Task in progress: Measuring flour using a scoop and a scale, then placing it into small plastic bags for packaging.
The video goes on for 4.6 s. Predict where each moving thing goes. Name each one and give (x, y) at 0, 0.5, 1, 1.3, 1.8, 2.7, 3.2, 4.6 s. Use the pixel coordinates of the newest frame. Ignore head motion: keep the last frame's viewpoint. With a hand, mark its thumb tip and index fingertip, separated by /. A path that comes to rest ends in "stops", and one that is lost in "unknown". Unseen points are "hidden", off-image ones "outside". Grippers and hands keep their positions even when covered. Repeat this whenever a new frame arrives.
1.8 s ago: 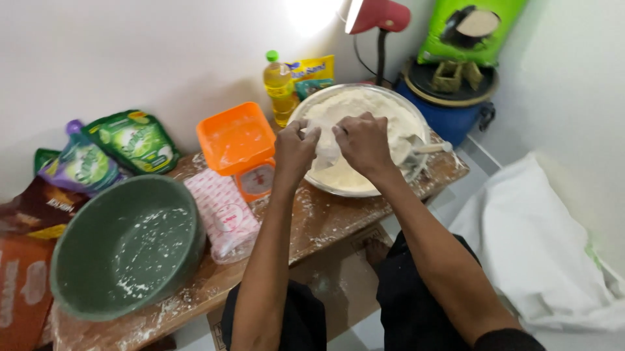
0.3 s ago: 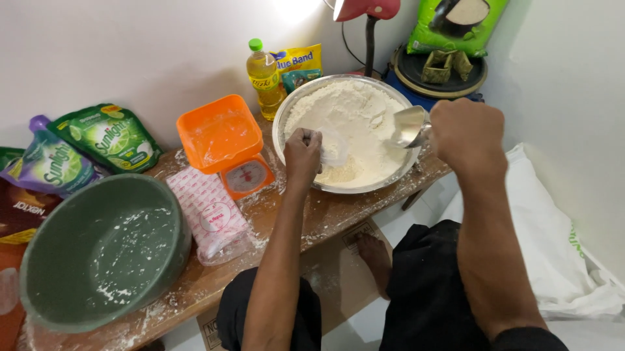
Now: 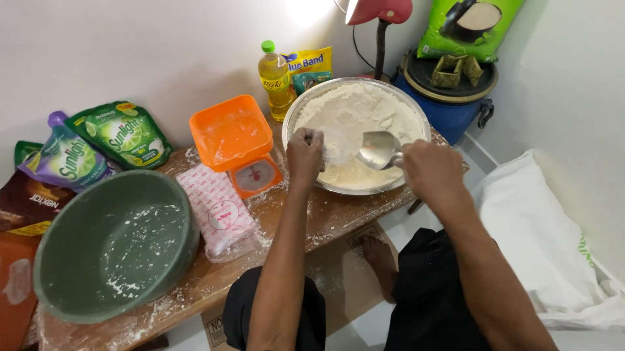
metal flour scoop: (383, 152) (358, 162) (365, 155) (388, 148) (374, 153) (392, 132) (418, 146) (414, 145)
small clear plastic bag: (335, 145) (334, 148) (333, 147) (336, 148) (344, 159) (354, 155) (354, 159) (335, 133)
left hand: (319, 134)/(320, 140) (317, 134)/(318, 139) (314, 132)/(316, 136) (324, 135)/(323, 138) (335, 139)/(336, 143) (341, 138)/(342, 146) (341, 138)/(341, 143) (324, 120)/(317, 115)
right hand: (402, 166)/(410, 168) (375, 171)/(379, 176) (380, 168)/(388, 173) (403, 164)/(411, 166) (398, 167)/(402, 160) (419, 136)/(418, 145) (447, 134)/(442, 148) (348, 126)/(352, 136)

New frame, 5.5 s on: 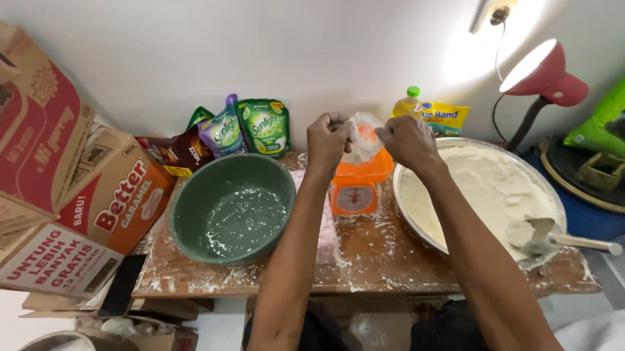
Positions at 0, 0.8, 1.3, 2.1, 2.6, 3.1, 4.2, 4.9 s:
small clear plastic bag: (363, 137) (354, 149) (354, 149) (354, 149) (354, 149) (354, 149) (370, 135) (439, 158)
left hand: (351, 124)/(347, 119) (331, 139)/(324, 144) (321, 200)/(317, 194) (300, 205)/(296, 199) (322, 182)/(320, 179) (339, 136)/(329, 129) (360, 132)/(359, 121) (427, 151)/(424, 140)
right hand: (380, 131)/(384, 141) (381, 149)/(389, 161) (406, 195)/(412, 188) (439, 190)/(440, 189) (404, 184)/(406, 183) (375, 135)/(384, 136) (379, 134)/(391, 153) (459, 153)/(461, 170)

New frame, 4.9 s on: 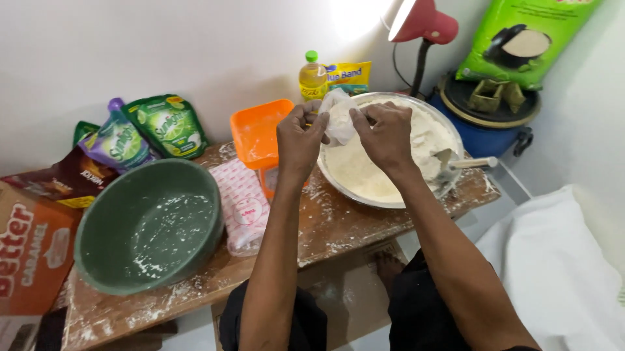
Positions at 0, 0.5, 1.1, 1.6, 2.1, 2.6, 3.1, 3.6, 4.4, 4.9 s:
metal flour scoop: (448, 164) (448, 164) (442, 167) (446, 163) (448, 145) (397, 184) (387, 181) (418, 157) (419, 165) (410, 165)
small clear plastic bag: (339, 118) (367, 162) (375, 159) (372, 159) (372, 156) (370, 153) (367, 157) (373, 157) (394, 171) (395, 172)
left hand: (325, 114)/(320, 103) (363, 139)/(361, 146) (364, 140)/(365, 148) (363, 142)/(364, 149) (363, 138)/(361, 150) (359, 139)/(360, 144) (358, 139)/(359, 145) (362, 140)/(363, 147) (387, 152)/(390, 158) (388, 154)/(389, 159)
right hand: (354, 108)/(361, 124) (381, 148)/(386, 159) (464, 160)/(464, 168) (475, 156)/(474, 171) (469, 156)/(486, 172) (421, 180)/(421, 191) (413, 188)/(413, 190) (445, 172)/(449, 170) (457, 176)/(460, 182) (446, 169)/(446, 175)

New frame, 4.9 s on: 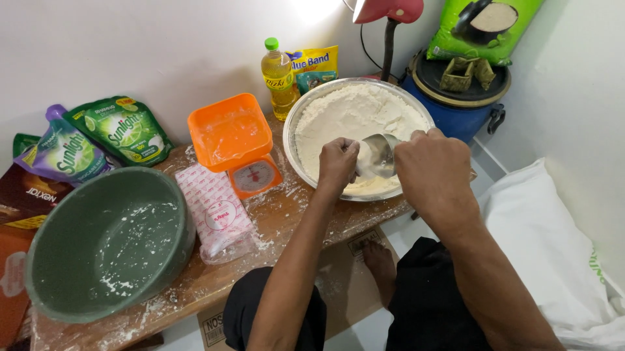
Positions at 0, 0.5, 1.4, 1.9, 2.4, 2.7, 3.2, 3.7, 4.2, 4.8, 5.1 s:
metal flour scoop: (381, 155) (435, 142) (412, 158) (420, 151) stops
small clear plastic bag: (366, 163) (360, 163) (359, 159) (349, 150) (326, 127) (297, 114) (225, 115) (221, 128) stops
left hand: (357, 146)/(359, 150) (347, 147)/(353, 147) (346, 144)/(348, 142) (336, 132)/(338, 128) (305, 111)/(303, 105) (274, 101)/(268, 91) (201, 111)/(194, 99) (198, 127)/(193, 117) (186, 131)/(183, 125) (163, 173)/(166, 167) (160, 183)/(161, 177)
right hand: (413, 159)/(413, 165) (492, 161)/(472, 167) (402, 129)/(418, 128) (365, 143)/(368, 154) (346, 117)/(347, 134) (320, 102)/(323, 121) (238, 100)/(254, 114) (237, 116)/(255, 129) (243, 113)/(259, 125) (294, 146)/(300, 145) (306, 141)/(309, 140)

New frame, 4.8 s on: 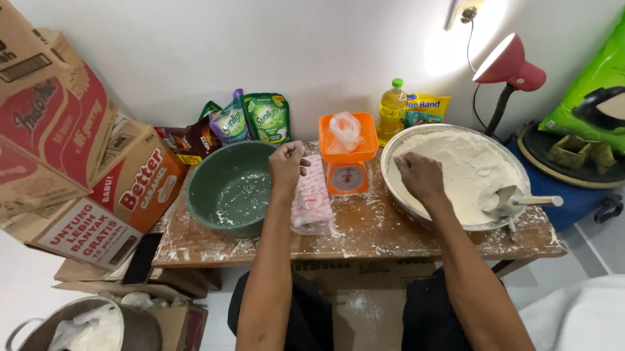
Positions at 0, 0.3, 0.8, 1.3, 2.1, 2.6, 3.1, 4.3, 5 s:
small clear plastic bag: (344, 133) (344, 133) (344, 133) (344, 133) (345, 130) (352, 120) (382, 118) (446, 182) (445, 187)
left hand: (300, 147)/(302, 145) (295, 153)/(296, 150) (306, 148)/(306, 145) (318, 129)/(317, 124) (339, 126)/(336, 123) (340, 117)/(338, 109) (369, 115)/(366, 106) (440, 161)/(439, 168) (441, 165)/(440, 171)
right hand: (395, 160)/(399, 162) (407, 159)/(408, 161) (395, 153)/(398, 156) (377, 126)/(376, 131) (353, 129)/(363, 142) (363, 116)/(370, 133) (396, 115)/(400, 125) (464, 177)/(464, 181) (526, 198)/(528, 207)

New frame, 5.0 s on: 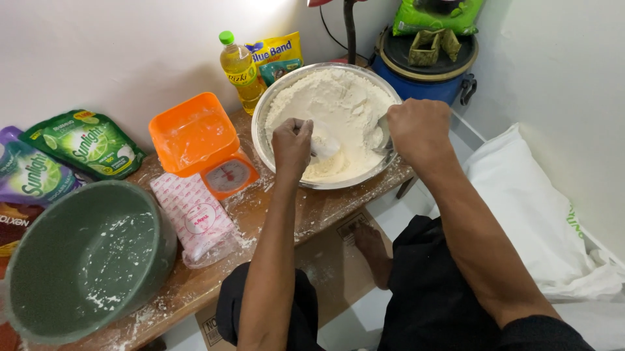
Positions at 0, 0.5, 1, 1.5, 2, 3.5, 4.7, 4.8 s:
metal flour scoop: (385, 135) (397, 128) (391, 142) (379, 139) (385, 141) (400, 128) stops
left hand: (309, 123)/(312, 130) (313, 125)/(316, 131) (319, 126)/(322, 132) (318, 126)/(321, 131) (321, 127)/(322, 132) (321, 126)/(326, 129) (315, 116)/(319, 118) (315, 116)/(319, 119)
right hand: (400, 124)/(404, 132) (427, 137)/(436, 155) (407, 158)/(419, 160) (390, 155)/(401, 155) (403, 158)/(410, 150) (436, 119)/(433, 133) (339, 132)/(349, 146) (341, 134)/(348, 147)

